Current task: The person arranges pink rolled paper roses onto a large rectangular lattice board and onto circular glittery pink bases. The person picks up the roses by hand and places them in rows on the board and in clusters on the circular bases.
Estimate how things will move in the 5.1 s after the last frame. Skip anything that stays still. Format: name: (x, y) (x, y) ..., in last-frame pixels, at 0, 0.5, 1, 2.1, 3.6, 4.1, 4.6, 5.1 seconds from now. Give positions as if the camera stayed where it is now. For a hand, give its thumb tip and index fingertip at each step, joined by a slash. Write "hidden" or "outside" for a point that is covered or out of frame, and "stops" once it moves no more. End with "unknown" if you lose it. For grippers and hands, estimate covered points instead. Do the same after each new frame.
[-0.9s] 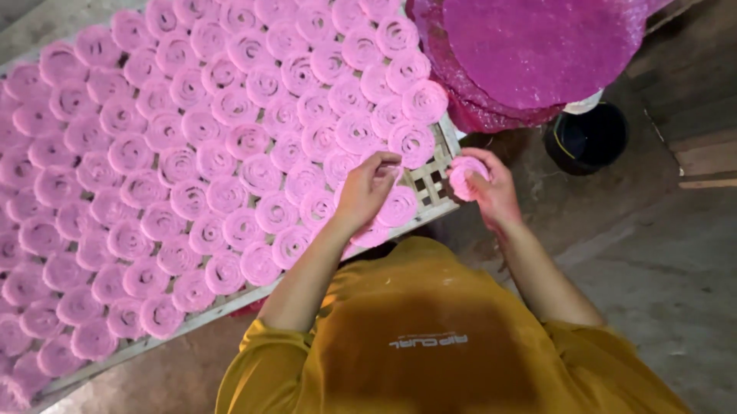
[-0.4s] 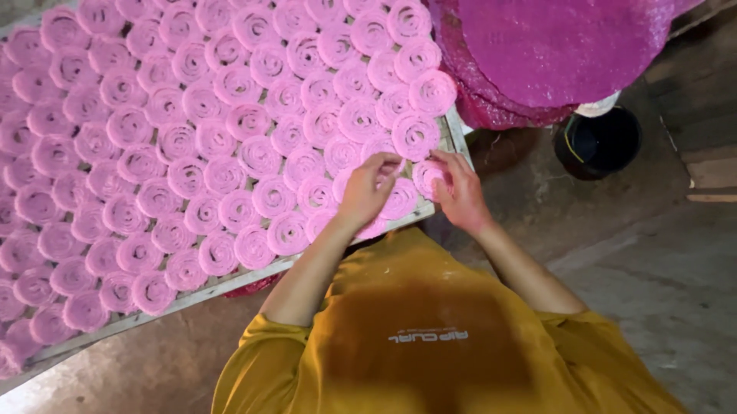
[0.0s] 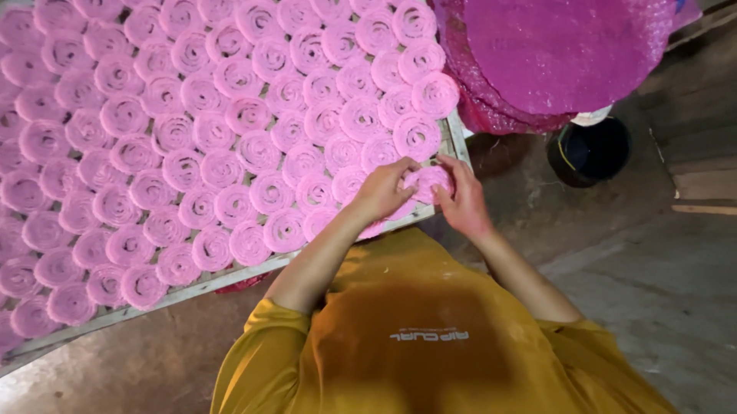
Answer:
pink rolled rose: (431, 184) (425, 180) (427, 180) (425, 176) (462, 194) hidden hidden hidden
pink rolled rose: hidden hidden hidden hidden (40, 327) (40, 327) (18, 339) outside
left hand: (416, 189)/(417, 169) (404, 191)/(408, 179) (417, 204)/(418, 194) (431, 202)/(440, 192) (160, 306)/(156, 300) (84, 330)/(83, 332) outside outside
right hand: (438, 185)/(442, 158) (424, 195)/(430, 188) (438, 181)/(439, 173) (439, 143)/(448, 116) (331, 283)/(320, 266) (256, 277)/(251, 267) (234, 307)/(228, 302) (219, 327)/(219, 317)

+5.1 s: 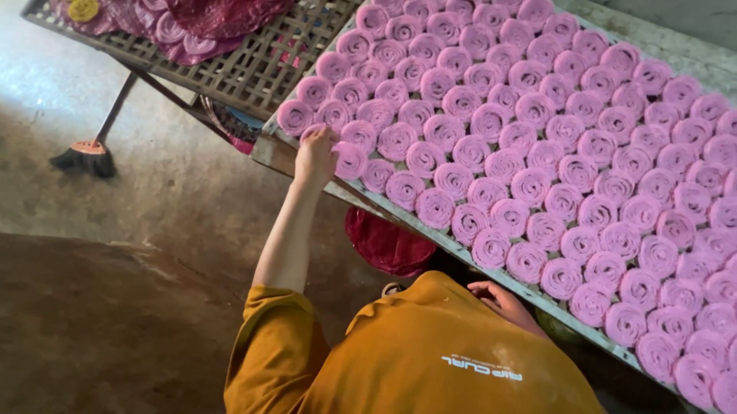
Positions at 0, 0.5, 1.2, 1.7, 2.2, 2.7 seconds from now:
large rectangular lattice board covered with pink roses: (550, 173) (550, 173) (556, 146) (566, 125) (570, 116) (562, 112)
left hand: (337, 152)/(336, 137) (372, 198)/(375, 182) (569, 281)/(599, 259) (700, 238)/outside (647, 251)/(694, 271) (571, 220)/(614, 235)
right hand: (477, 299)/(470, 288) (504, 293)/(504, 272) (615, 313)/(611, 290) (708, 201)/(687, 180) outside/(708, 104) outside

